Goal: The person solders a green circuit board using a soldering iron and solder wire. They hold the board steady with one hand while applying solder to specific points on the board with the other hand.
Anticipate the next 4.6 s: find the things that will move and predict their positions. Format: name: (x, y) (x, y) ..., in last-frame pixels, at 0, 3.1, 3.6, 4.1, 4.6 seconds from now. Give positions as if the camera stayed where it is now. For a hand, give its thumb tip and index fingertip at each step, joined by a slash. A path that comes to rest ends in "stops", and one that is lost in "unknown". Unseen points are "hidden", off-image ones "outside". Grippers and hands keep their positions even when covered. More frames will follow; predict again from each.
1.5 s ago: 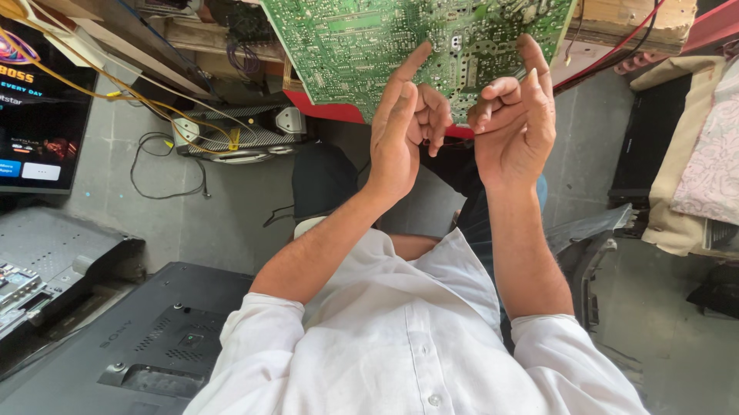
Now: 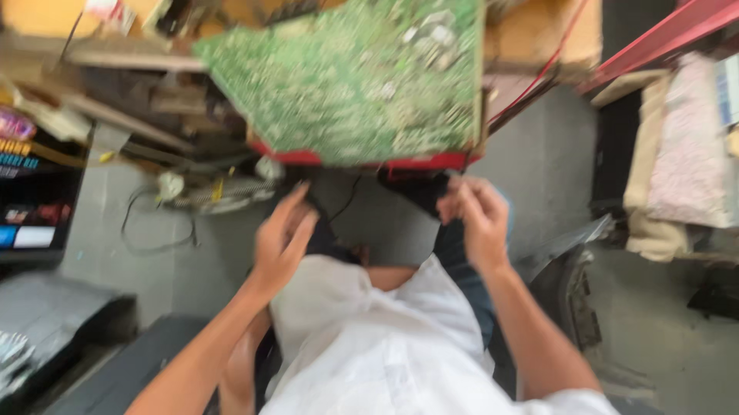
green circuit board: (360, 83) (360, 83) (360, 83) (360, 83) (381, 121)
yellow soldering iron: hidden outside (388, 233) (504, 218) (511, 195)
red and white solder wire pack: hidden (73, 221) (372, 348) (250, 188) (282, 177)
left hand: (314, 214)/(308, 182) (183, 229)/(119, 233) (371, 356)/(372, 325) (263, 188)/(245, 175) (289, 173)/(279, 152)
right hand: (461, 173)/(449, 168) (332, 213)/(333, 183) (351, 263)/(361, 255) (445, 208)/(487, 211) (452, 177)/(494, 183)

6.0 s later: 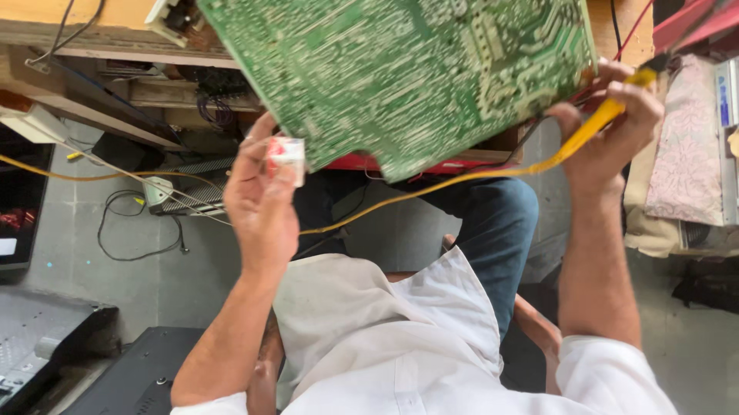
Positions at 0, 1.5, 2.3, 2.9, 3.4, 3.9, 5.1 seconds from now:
green circuit board: (406, 63) (411, 47) (401, 49) stops
yellow soldering iron: (654, 67) (486, 144) (434, 148) (457, 129) (455, 108) (474, 159) (464, 146)
red and white solder wire pack: (284, 160) (332, 158) (345, 178) (312, 129) (281, 66) (294, 54) (309, 53)
left hand: (290, 166)/(286, 146) (349, 171)/(327, 137) (364, 196)/(363, 163) (344, 137)/(347, 122) (308, 65)/(318, 45) (325, 54)/(311, 58) (331, 52)/(316, 58)
right hand: (538, 100)/(618, 72) (450, 179)/(464, 165) (379, 162)/(385, 168) (398, 147)/(406, 156) (455, 190)/(481, 123) (499, 181)/(496, 156) (488, 161)/(486, 144)

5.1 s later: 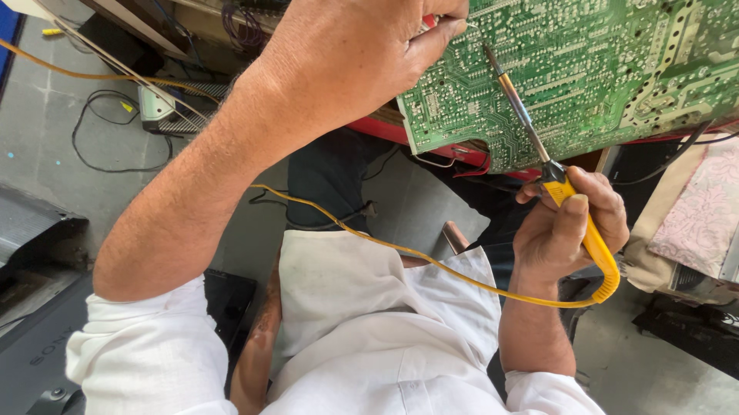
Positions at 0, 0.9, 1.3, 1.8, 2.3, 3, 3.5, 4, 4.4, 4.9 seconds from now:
yellow soldering iron: (553, 173) (540, 180) (540, 179) (536, 179) (533, 181) (536, 182) (535, 187) (532, 182) (525, 184) (523, 184)
left hand: (458, 29)/(434, 31) (448, 31)/(438, 28) (444, 30)/(434, 30) (444, 32)/(431, 34) (446, 32)/(436, 33) (446, 31)/(437, 29) (442, 33)/(431, 31) (445, 32)/(435, 30) (451, 34)/(435, 32) (454, 37)/(434, 34)
right hand: (582, 200)/(577, 176) (554, 210)/(563, 181) (558, 210)/(562, 181) (551, 212)/(558, 182) (546, 212)/(554, 184) (550, 214)/(556, 183) (551, 218)/(557, 188) (548, 213)/(554, 182) (538, 216)/(548, 185) (530, 217)/(542, 187)

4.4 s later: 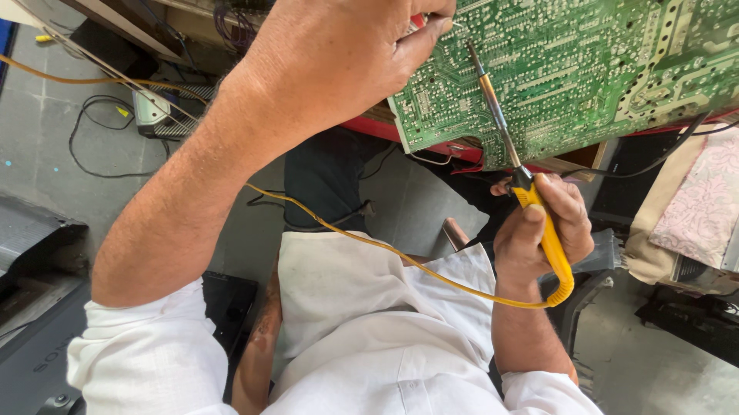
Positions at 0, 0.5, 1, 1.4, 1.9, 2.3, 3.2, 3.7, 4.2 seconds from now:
yellow soldering iron: (521, 179) (518, 179) (516, 179) (519, 181) (520, 179) (523, 183) (499, 186) stops
right hand: (534, 211)/(544, 179) (525, 212)/(538, 182) (523, 210)/(537, 182) (529, 214)/(542, 186) (528, 211)/(541, 185) (532, 218)/(544, 188) (500, 216)/(517, 190) (494, 213)/(512, 190) (496, 212)/(512, 189)

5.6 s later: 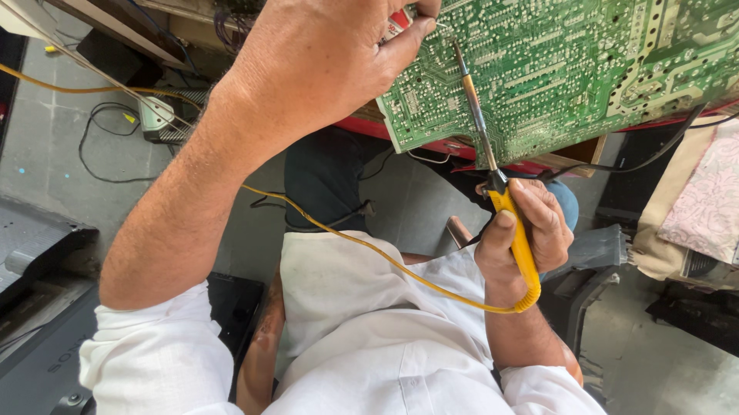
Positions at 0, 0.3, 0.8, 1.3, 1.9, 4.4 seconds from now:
yellow soldering iron: (497, 181) (495, 181) (500, 180) (513, 184) (513, 183) (505, 174)
red and white solder wire pack: (398, 21) (399, 22) (399, 21) (393, 21) (384, 9) (402, 20)
left hand: (421, 29)/(411, 20) (421, 30)/(415, 19) (423, 27)/(413, 22) (414, 30)/(408, 17) (409, 12)/outside (417, 22)/(410, 12)
right hand: (502, 214)/(517, 184) (500, 212)/(515, 184) (504, 211)/(517, 184) (533, 218)/(536, 187) (532, 218)/(537, 183) (517, 212)/(527, 173)

